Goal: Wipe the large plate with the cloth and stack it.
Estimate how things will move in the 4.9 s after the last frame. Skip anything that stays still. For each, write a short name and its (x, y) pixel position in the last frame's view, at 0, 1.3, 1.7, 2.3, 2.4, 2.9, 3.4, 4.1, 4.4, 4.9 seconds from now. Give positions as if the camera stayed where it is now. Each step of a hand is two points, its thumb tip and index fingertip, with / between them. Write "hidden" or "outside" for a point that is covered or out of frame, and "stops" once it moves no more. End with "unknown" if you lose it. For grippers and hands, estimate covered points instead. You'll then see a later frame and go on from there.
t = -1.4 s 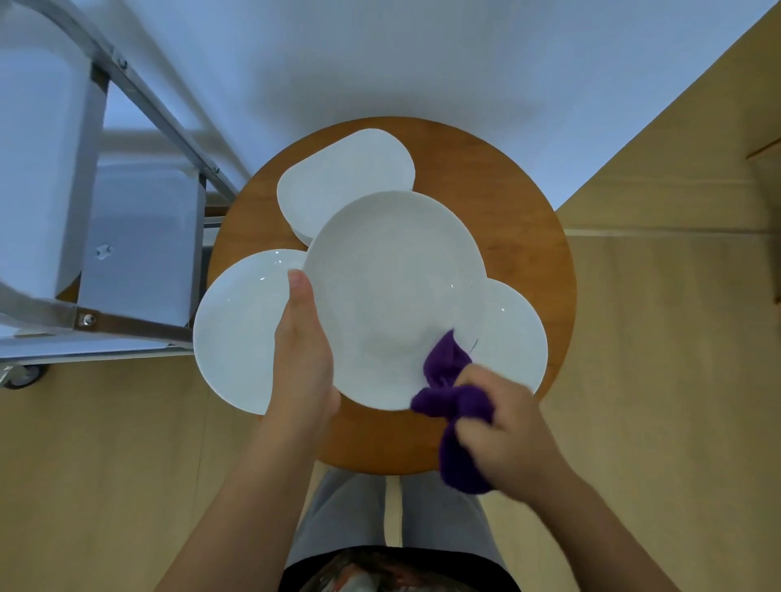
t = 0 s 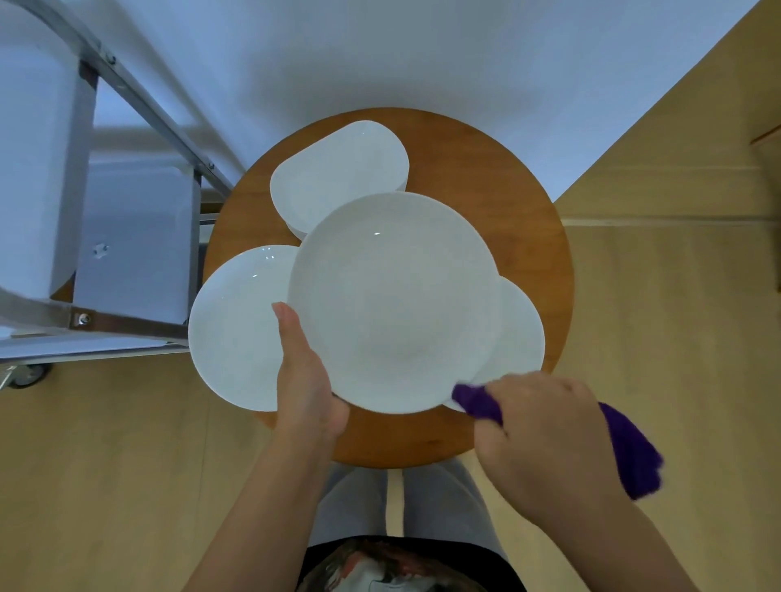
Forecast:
round white plate: (394, 302) (410, 300) (392, 307) (397, 306) (400, 302) (408, 310) (425, 347) (403, 315) (375, 281) (395, 306)
purple cloth: (574, 433) (502, 414) (413, 276) (474, 280) (492, 283) (483, 332) (532, 335) (472, 373) (451, 377) (452, 309)
left hand: (283, 295)/(310, 294) (288, 266)/(324, 277) (321, 250)/(362, 294) (362, 236)/(381, 282) (347, 234)/(387, 264) (303, 249)/(348, 255) (329, 259)/(406, 275) (405, 310)/(394, 274) (383, 288)/(375, 255) (425, 305)/(426, 272)
right hand: (471, 395)/(483, 429) (495, 340)/(490, 367) (376, 306)/(372, 215) (414, 305)/(433, 190) (442, 291)/(462, 185) (467, 267)/(481, 246) (492, 283)/(475, 262) (467, 290)/(468, 293) (422, 360)/(429, 323) (425, 293)/(411, 267)

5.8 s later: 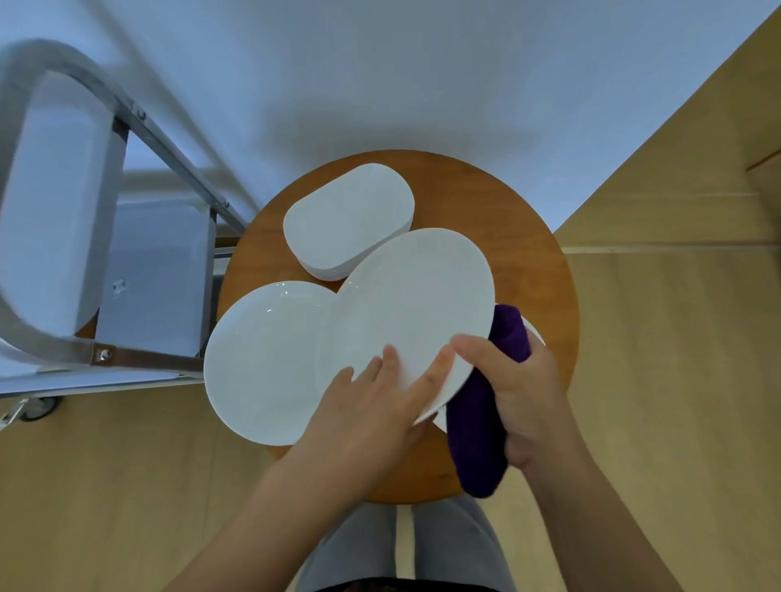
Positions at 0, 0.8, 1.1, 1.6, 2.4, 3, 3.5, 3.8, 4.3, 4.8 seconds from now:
round white plate: (406, 330) (376, 339) (379, 326) (318, 354) (295, 359) (285, 362) stops
round white plate: (488, 376) (488, 376) (488, 376) (488, 376) (488, 376) (488, 376) (485, 368) (490, 358) (537, 355) (534, 329)
purple cloth: (484, 403) (483, 310) (389, 300) (386, 446) (415, 427) (502, 424) (564, 408) (582, 390) (561, 306) (484, 286)
left hand: (437, 401)/(454, 333) (284, 281)/(304, 291) (280, 289)/(312, 285) (212, 317)/(248, 313) (194, 348)/(207, 350) (430, 393)/(407, 374) (421, 355)/(423, 361) (418, 338)/(446, 335) (462, 341)/(488, 341) (440, 302)/(466, 289)
right hand: (435, 346)/(458, 315) (434, 309)/(462, 274) (349, 318)/(367, 272) (336, 431)/(349, 444) (400, 391)/(406, 380) (493, 389)/(492, 391) (552, 380)/(553, 379) (588, 352)/(585, 345) (516, 297)/(583, 270) (452, 296)/(484, 244)

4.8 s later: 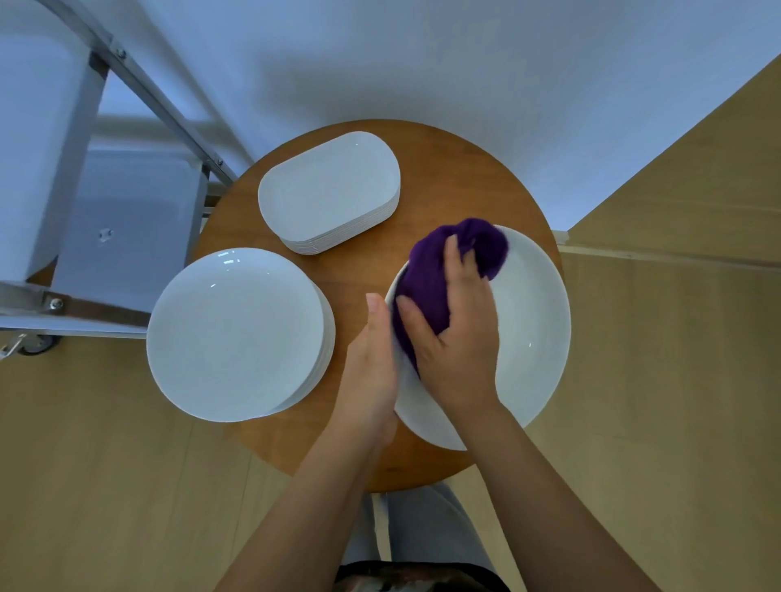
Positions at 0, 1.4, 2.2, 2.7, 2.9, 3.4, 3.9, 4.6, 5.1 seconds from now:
round white plate: (477, 337) (435, 363) (406, 318) (378, 309) (369, 297) (434, 328) (379, 290) (463, 346) (415, 346)
purple cloth: (441, 281) (392, 303) (391, 373) (431, 425) (476, 423) (393, 381) (472, 486) (491, 443) (504, 464)
left hand: (379, 294)/(410, 282) (336, 301)/(380, 299) (294, 308)/(340, 300) (263, 288)/(282, 275) (251, 283)/(262, 285) (313, 318)/(366, 305) (258, 272)/(288, 260) (372, 303)/(379, 296) (308, 302)/(335, 312)
right hand: (401, 288)/(449, 235) (369, 330)/(388, 266) (366, 382)/(373, 329) (406, 474)/(402, 445) (439, 450)/(452, 425) (364, 406)/(347, 342) (475, 451)/(451, 423) (443, 395)/(471, 358) (475, 398)/(466, 382)

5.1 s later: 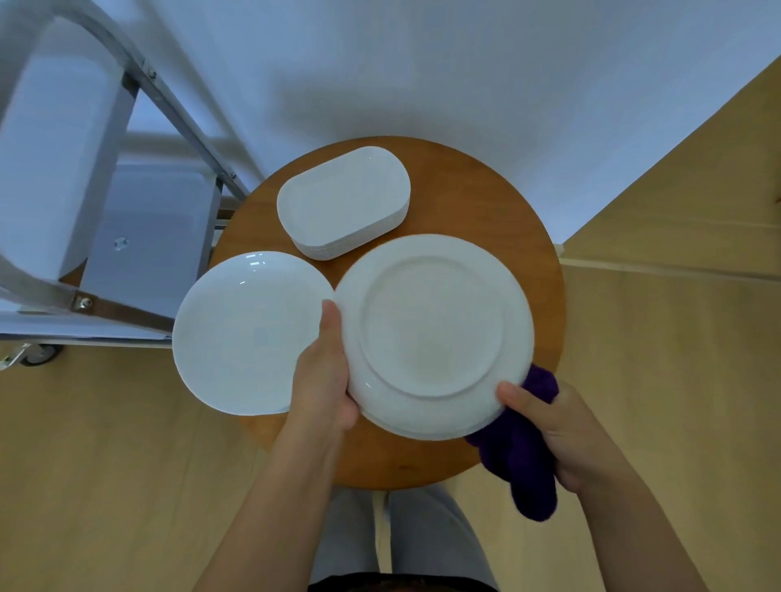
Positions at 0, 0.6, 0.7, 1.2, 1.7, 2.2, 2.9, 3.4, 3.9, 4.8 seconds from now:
round white plate: (433, 337) (422, 343) (420, 340) (419, 284) (411, 338) (406, 313) (414, 312) (375, 324) (400, 290) (345, 324)
purple cloth: (520, 442) (455, 311) (451, 310) (492, 321) (505, 336) (482, 341) (466, 303) (438, 366) (470, 360) (461, 378)
left hand: (334, 296)/(357, 306) (382, 285)/(391, 321) (371, 284)/(381, 326) (287, 246)/(338, 244) (342, 300)/(387, 277) (406, 308)/(403, 269) (451, 355)/(462, 352) (369, 305)/(374, 288) (445, 379)/(435, 334) (269, 314)/(280, 294)
right hand: (491, 382)/(481, 369) (387, 359)/(369, 257) (393, 359)/(375, 256) (486, 287)/(502, 265) (495, 299)/(469, 278) (453, 321)/(467, 291) (463, 265)/(421, 278) (445, 395)/(403, 339) (509, 312)/(467, 307) (479, 304)/(489, 316)

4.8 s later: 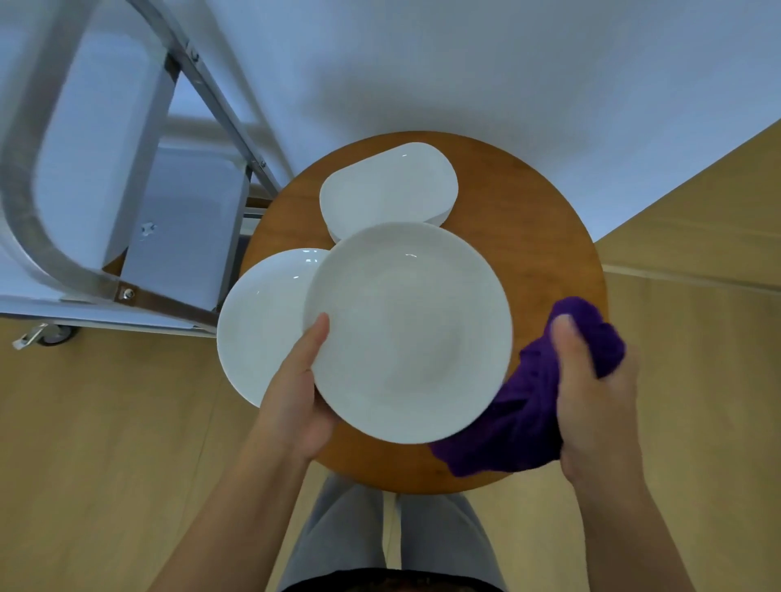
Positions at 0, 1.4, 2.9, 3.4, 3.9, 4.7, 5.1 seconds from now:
round white plate: (408, 332) (269, 298) (300, 330) (302, 333) (305, 336) (306, 343) (303, 344)
purple cloth: (533, 397) (424, 433) (442, 391) stops
left hand: (334, 320)/(338, 296) (197, 292)/(228, 273) (226, 290)/(262, 292) (232, 290)/(265, 292) (233, 293)/(272, 298) (229, 323)/(261, 311) (243, 356)/(256, 341)
right hand: (559, 322)/(559, 332) (396, 401)/(399, 382) (360, 304)/(369, 293) (399, 307)/(368, 303) (406, 314)/(376, 308) (373, 297)/(352, 308) (359, 274)/(334, 289)

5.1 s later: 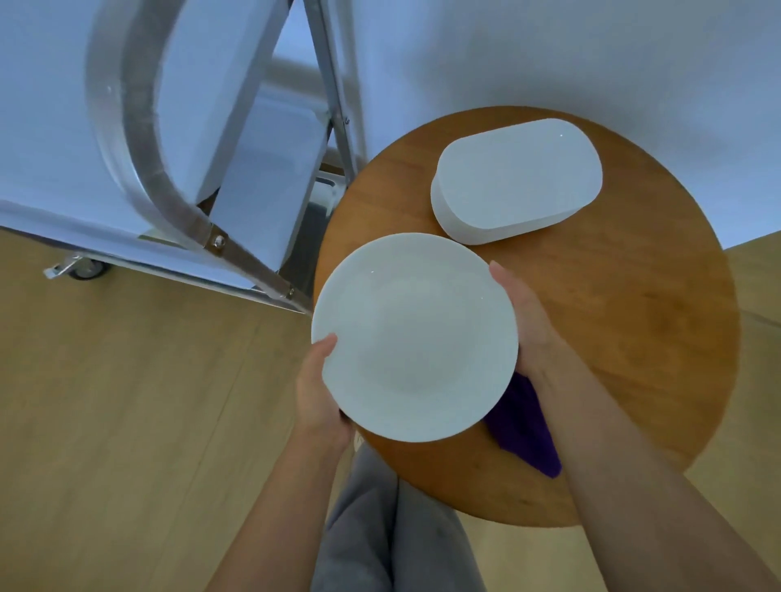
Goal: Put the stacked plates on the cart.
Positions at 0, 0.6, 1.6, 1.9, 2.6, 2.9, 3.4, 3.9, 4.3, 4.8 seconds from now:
round white plate: (415, 337) (325, 409) hidden outside outside outside outside outside outside hidden
stack of round white plates: (415, 339) (360, 363) outside outside outside outside outside outside stops
left hand: (339, 338)/(352, 322) (193, 359)/(233, 337) outside outside outside outside outside outside outside (8, 163)/(93, 132)
right hand: (487, 265)/(451, 277) (447, 283)/(433, 315) unknown

